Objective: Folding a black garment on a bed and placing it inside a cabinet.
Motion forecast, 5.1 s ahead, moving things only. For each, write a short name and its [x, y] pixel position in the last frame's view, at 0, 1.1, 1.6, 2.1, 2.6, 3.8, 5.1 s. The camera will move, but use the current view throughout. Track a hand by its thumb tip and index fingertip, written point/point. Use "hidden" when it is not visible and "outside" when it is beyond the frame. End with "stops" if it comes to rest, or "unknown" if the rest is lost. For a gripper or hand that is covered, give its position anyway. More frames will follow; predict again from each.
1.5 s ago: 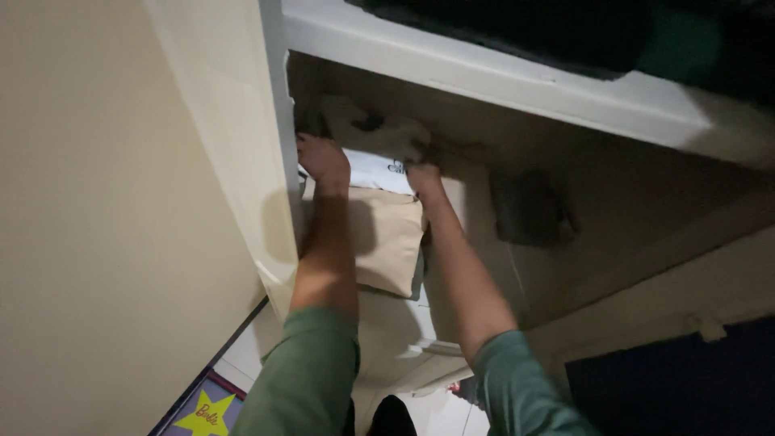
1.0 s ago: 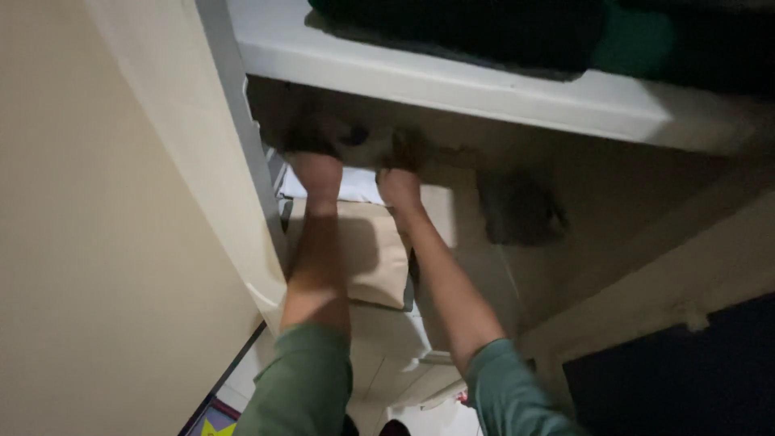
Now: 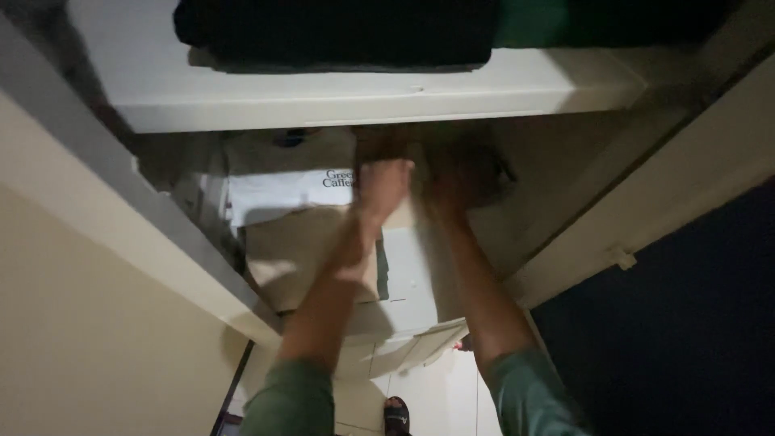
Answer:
left hand: [407, 164]/[398, 160] [414, 323]/[407, 293] [416, 206]/[413, 182] [383, 277]/[393, 254] outside outside unknown
right hand: [407, 162]/[407, 165] [413, 295]/[422, 276] [435, 201]/[448, 184] [438, 299]/[448, 270] outside outside unknown

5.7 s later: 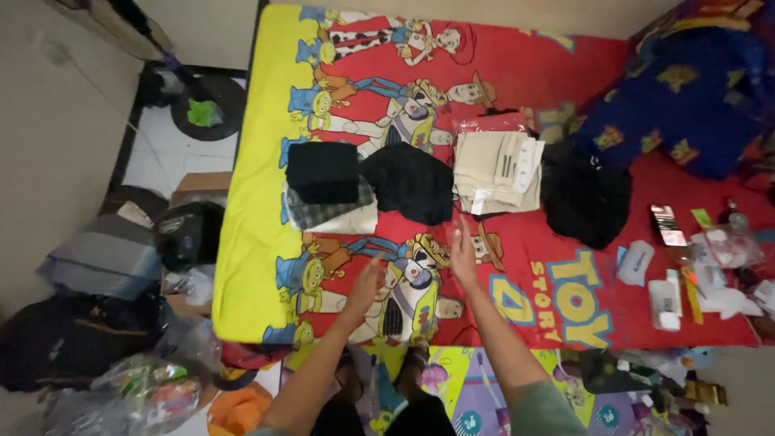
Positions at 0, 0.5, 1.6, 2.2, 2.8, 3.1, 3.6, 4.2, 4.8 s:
black long-sleeve shirt: [408, 182] [413, 178] [414, 188] [428, 224] [429, 225] [421, 238] [396, 224] [408, 188] [451, 139]
left hand: [376, 263]/[384, 256] [410, 219]/[407, 189] [432, 154]/[440, 145] [465, 171]/[455, 170] [439, 177]/[441, 159] [443, 225]/[438, 206] [369, 225]/[362, 196] [290, 142]/[304, 126] [262, 42]/[268, 40]
right hand: [457, 231]/[462, 215] [435, 223]/[441, 211] [452, 228]/[464, 197] [514, 212]/[521, 196] [500, 181]/[502, 189] [469, 179]/[479, 185] [493, 207]/[497, 181] [599, 151]/[589, 121] [708, 118]/[706, 88]

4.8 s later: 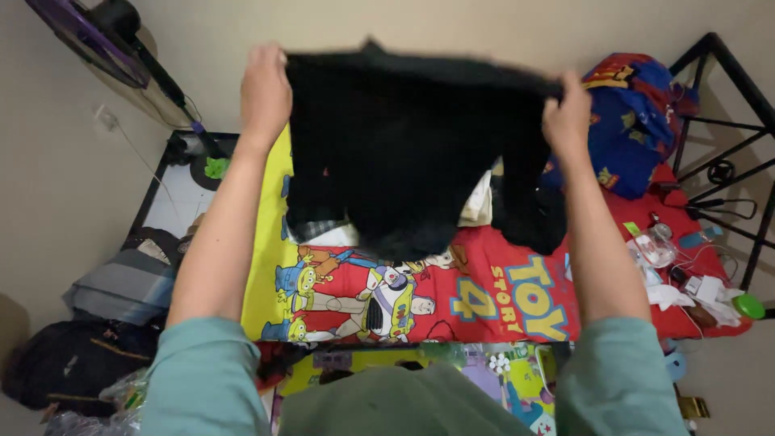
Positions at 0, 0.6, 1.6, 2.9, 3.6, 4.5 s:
black long-sleeve shirt: [409, 145] [400, 161] [408, 160] [410, 164] [395, 229] [379, 267]
left hand: [282, 66]/[285, 66] [314, 91]/[298, 75] [292, 99]/[277, 89] [287, 92]/[277, 91] [273, 158]/[269, 149] [334, 310]/[312, 296]
right hand: [547, 104]/[542, 88] [539, 99]/[537, 85] [549, 103]/[553, 98] [569, 106]/[577, 109] [533, 182]/[535, 180] [438, 324]/[443, 320]

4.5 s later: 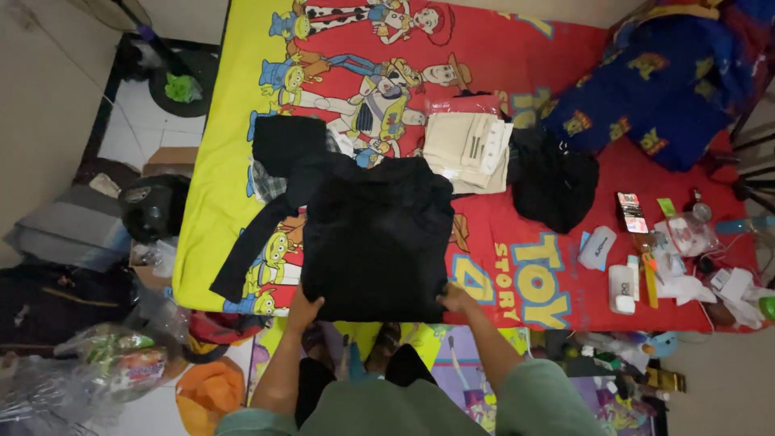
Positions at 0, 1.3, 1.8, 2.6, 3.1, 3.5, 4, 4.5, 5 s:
black long-sleeve shirt: [375, 240] [381, 248] [383, 255] [381, 237] [384, 247] stops
left hand: [325, 291]/[301, 275] [315, 290]/[310, 304] [315, 298]/[312, 309] [304, 161]/[299, 156] [364, 229]/[360, 208] [364, 290]/[363, 264] [322, 305]/[314, 292] [309, 324]/[294, 302] [359, 214]/[355, 191]
right hand: [437, 301]/[442, 295] [444, 288]/[446, 300] [458, 296]/[459, 301] [469, 166]/[473, 161] [414, 222]/[420, 203] [418, 273]/[420, 251] [448, 297]/[459, 293] [453, 318]/[464, 313] [462, 211]/[466, 201]

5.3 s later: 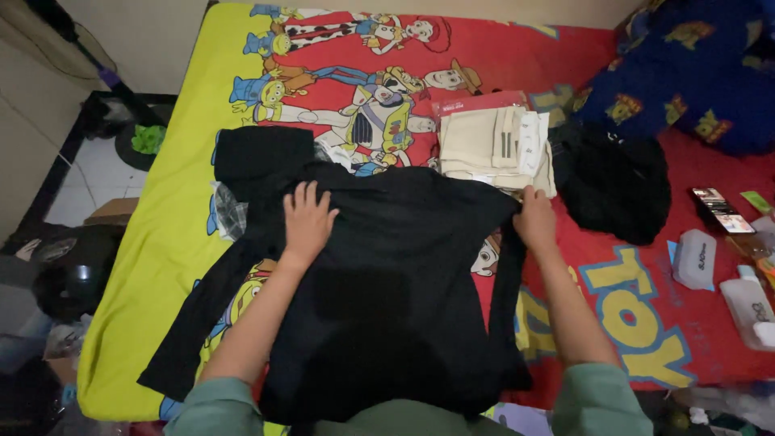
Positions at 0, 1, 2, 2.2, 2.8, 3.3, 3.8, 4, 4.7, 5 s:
black long-sleeve shirt: [381, 288] [379, 276] [363, 282] [361, 287] [355, 297] [364, 299] [364, 292] [363, 297] [332, 314] [339, 306]
left hand: [339, 215]/[330, 190] [369, 159]/[367, 149] [491, 409]/[489, 398] [461, 382]/[448, 379] [374, 355]/[375, 345] outside/[491, 414] [495, 423]/[486, 397] [485, 415]/[459, 405] [353, 430]/[346, 405] [340, 434]/[337, 407]
right hand: [519, 213]/[526, 196] [495, 224]/[511, 208] [417, 190]/[419, 168] [424, 192]/[428, 171] [456, 211]/[468, 202] [446, 192]/[457, 188] [483, 232]/[493, 223] [462, 199]/[472, 196] [341, 191]/[341, 168] [385, 230]/[397, 216]

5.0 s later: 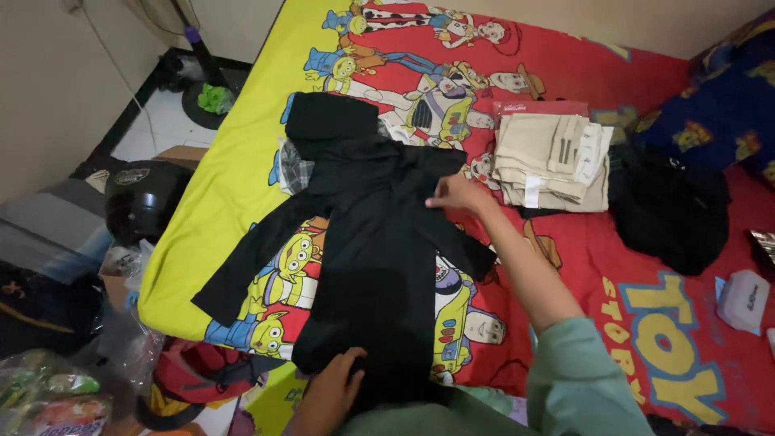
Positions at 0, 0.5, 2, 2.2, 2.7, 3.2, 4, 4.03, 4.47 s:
left hand: [362, 372]/[363, 349] [402, 217]/[411, 224] [394, 191]/[380, 183] [390, 190]/[376, 182] [396, 197]/[374, 177] [392, 202]/[378, 177] [387, 195]/[376, 183] [387, 198]/[375, 184] [402, 342]/[396, 313]
right hand: [428, 201]/[441, 191] [437, 222]/[440, 209] [426, 197]/[434, 193] [437, 199]/[436, 192] [400, 331]/[407, 323] [355, 382]/[339, 373] [425, 215]/[433, 221] [426, 208]/[434, 216] [426, 170]/[432, 176]

